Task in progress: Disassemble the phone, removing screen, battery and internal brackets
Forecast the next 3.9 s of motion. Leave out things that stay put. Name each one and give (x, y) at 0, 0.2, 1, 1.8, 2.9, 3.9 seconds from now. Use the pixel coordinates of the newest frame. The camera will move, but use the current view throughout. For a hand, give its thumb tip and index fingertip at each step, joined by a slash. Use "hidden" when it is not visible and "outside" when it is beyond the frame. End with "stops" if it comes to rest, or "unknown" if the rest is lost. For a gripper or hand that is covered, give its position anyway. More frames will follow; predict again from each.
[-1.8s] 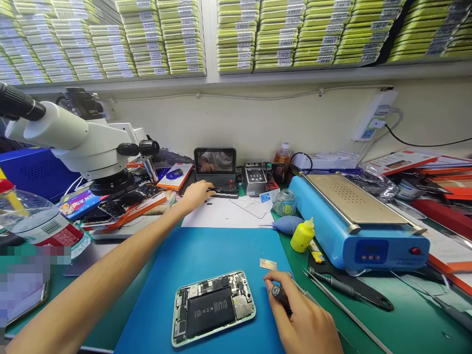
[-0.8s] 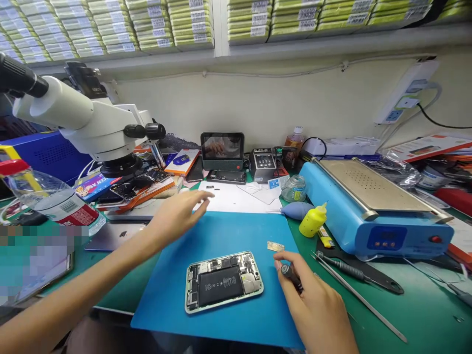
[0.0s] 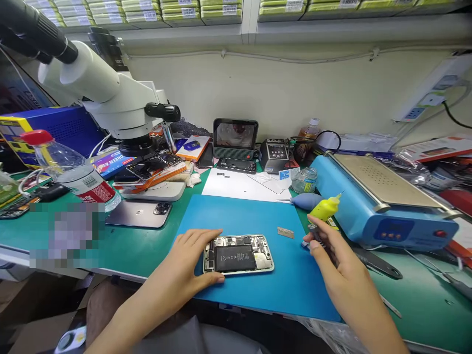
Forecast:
dark gray precision screwdriver: (324, 243) (322, 238) (310, 252) (309, 251) (308, 251) (320, 265)
left hand: (216, 271)/(224, 235) (218, 266)/(226, 241) (222, 262)/(225, 242) (215, 263)/(216, 252) (212, 267)/(219, 247) (212, 260)/(223, 248)
right hand: (310, 234)/(306, 217) (312, 237)/(317, 215) (302, 245)/(299, 226) (302, 247)/(297, 227) (302, 247)/(298, 226) (306, 254)/(298, 226)

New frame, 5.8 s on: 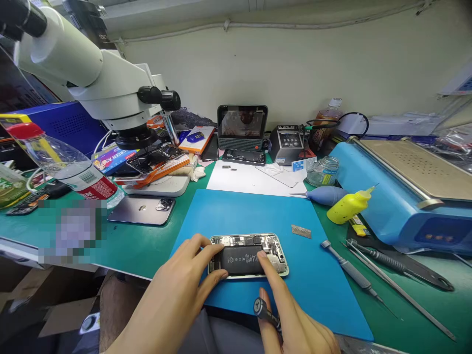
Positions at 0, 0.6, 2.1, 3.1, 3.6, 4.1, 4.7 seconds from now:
black phone battery: (243, 261) (242, 260) (217, 181) stops
dark gray precision screwdriver: (268, 311) (264, 315) (344, 265) (338, 256) (341, 253) (253, 210) (246, 215)
left hand: (216, 262)/(224, 248) (225, 269)/(220, 252) (217, 182)/(212, 176) (215, 267)/(226, 229) (228, 271)/(235, 244) (230, 273)/(236, 244) (221, 251)/(234, 240)

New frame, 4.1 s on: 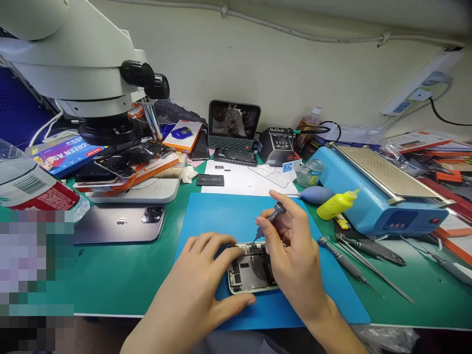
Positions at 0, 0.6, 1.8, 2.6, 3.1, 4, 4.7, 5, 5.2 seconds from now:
dark gray precision screwdriver: (270, 219) (262, 224) (263, 228) (262, 227) (273, 226) (266, 229) (265, 228) (262, 231) (260, 234)
left hand: (241, 286)/(247, 254) (230, 264)/(244, 250) (235, 247)/(239, 250) (236, 248)/(238, 252) (236, 249)/(238, 254) stops
right hand: (263, 218)/(269, 193) (256, 224)/(260, 198) (256, 233)/(252, 211) (264, 233)/(259, 204) (268, 226)/(274, 199) (263, 233)/(269, 202) (262, 230)/(265, 203) (253, 235)/(256, 211) (259, 238)/(254, 214)

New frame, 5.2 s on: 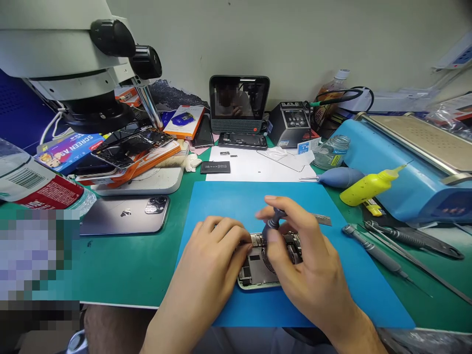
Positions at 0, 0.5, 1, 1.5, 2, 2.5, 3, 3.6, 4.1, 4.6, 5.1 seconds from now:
dark gray precision screwdriver: (273, 223) (274, 224) (271, 225) (276, 219) (278, 223) (309, 218) (315, 221) (315, 220) (309, 214) (315, 215) (326, 216)
small silver metal bracket: hidden hidden hidden hidden hidden hidden hidden hidden hidden (265, 240) (221, 186)
left hand: (245, 242)/(250, 249) (243, 240)/(249, 247) (243, 241)/(249, 248) (245, 243)/(251, 249) (247, 244)/(254, 247) (212, 202)/(213, 208) (215, 183)/(217, 186) (213, 182)/(217, 186) (240, 217)/(242, 219) (269, 242)/(261, 248) (224, 185)/(223, 191)
right hand: (272, 228)/(265, 200) (264, 231)/(262, 201) (276, 229)/(264, 198) (273, 224)/(275, 190) (275, 231)/(278, 193) (299, 226)/(321, 187) (308, 229)/(328, 189) (306, 226)/(327, 186) (300, 220)/(317, 184) (305, 220)/(326, 183) (315, 222)/(340, 183)

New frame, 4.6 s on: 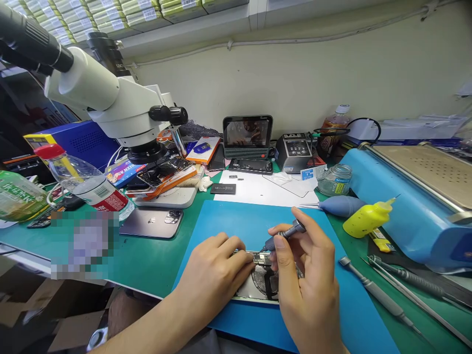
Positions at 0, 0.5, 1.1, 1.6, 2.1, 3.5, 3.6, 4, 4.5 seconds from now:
small silver metal bracket: (254, 258) (222, 206) hidden hidden hidden (222, 207) stops
left hand: (255, 258)/(250, 265) (223, 205)/(223, 210) (222, 213)/(224, 214) (219, 208)/(221, 211) (221, 208)/(219, 211) (216, 199)/(221, 204) stops
right hand: (278, 239)/(291, 209) (285, 241)/(301, 210) (285, 241)/(301, 210) (284, 239)/(299, 209) (283, 238)/(297, 208) (273, 238)/(283, 209) stops

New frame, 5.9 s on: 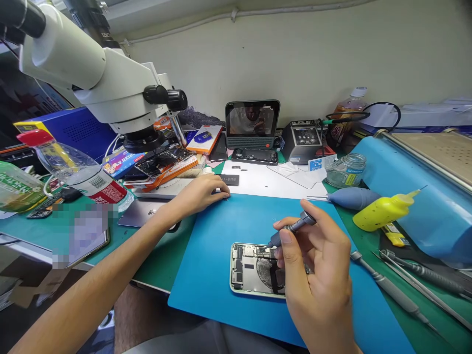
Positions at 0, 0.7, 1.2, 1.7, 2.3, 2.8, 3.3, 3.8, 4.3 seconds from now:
dark gray precision screwdriver: (291, 229) (290, 228) (255, 224) (252, 224) (247, 224) (243, 224) (245, 226) (256, 225) (253, 229)
left hand: (228, 194)/(228, 198) (211, 203)/(215, 206) (234, 241)/(238, 246) (232, 242)/(237, 247) (234, 242)/(236, 246) (235, 242)/(236, 245) (236, 243)/(239, 243) (237, 245)/(239, 250) (233, 246)/(234, 253)
right hand: (285, 232)/(300, 200) (283, 232)/(301, 201) (253, 231)/(257, 199) (249, 231)/(251, 200) (246, 235)/(241, 203) (246, 229)/(240, 198) (245, 233)/(246, 199) (253, 234)/(260, 202) (250, 240)/(252, 206)

